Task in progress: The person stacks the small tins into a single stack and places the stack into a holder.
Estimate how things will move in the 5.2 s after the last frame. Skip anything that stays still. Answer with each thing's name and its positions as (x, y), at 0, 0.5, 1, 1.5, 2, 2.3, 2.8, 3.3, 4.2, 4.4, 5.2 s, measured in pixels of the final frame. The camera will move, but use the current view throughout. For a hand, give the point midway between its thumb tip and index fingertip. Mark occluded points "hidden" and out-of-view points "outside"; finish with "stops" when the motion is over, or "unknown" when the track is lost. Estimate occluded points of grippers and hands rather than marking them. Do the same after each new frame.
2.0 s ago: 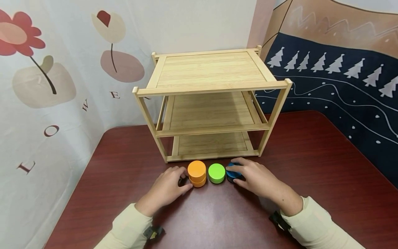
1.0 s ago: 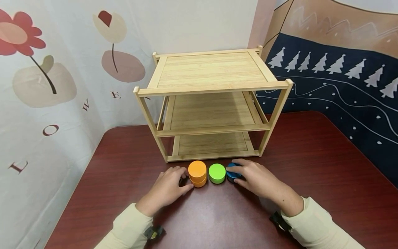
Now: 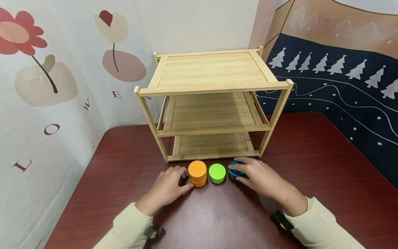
blue-lidded dark tin: (236, 172) (236, 171) (233, 170) (228, 169) (224, 168) (224, 168) (222, 165) (219, 164) (215, 162) (213, 163) (207, 162)
right hand: (228, 174) (227, 174) (223, 175) (218, 174) (215, 173) (214, 173) (212, 170) (209, 169) (205, 169) (204, 169) (197, 169)

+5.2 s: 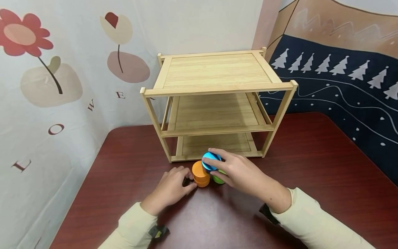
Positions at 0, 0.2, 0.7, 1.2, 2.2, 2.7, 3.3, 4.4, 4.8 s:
blue-lidded dark tin: (211, 163) (209, 162) (208, 162) (206, 162) (200, 165) stops
right hand: (202, 169) (200, 169) (198, 168) (195, 168) (190, 170) (191, 169) (203, 167) (214, 164) (213, 168)

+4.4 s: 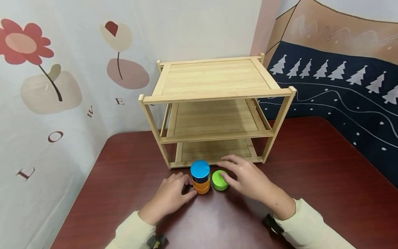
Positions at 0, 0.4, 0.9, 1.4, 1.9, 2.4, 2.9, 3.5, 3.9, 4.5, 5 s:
right hand: (214, 170) (213, 174) (212, 179) (211, 181) (212, 184) stops

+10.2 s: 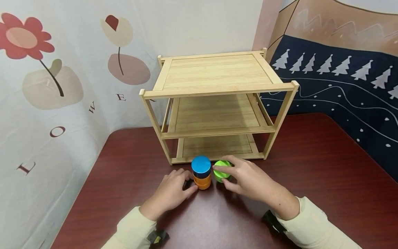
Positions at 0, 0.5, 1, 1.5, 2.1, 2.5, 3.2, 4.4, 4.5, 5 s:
lime green round tin: (223, 171) (223, 171) (223, 171) (223, 171) (223, 170) (222, 170) (222, 169) (222, 164) stops
right hand: (212, 175) (213, 175) (213, 175) (213, 175) (213, 174) (212, 174) (212, 174) (213, 169) stops

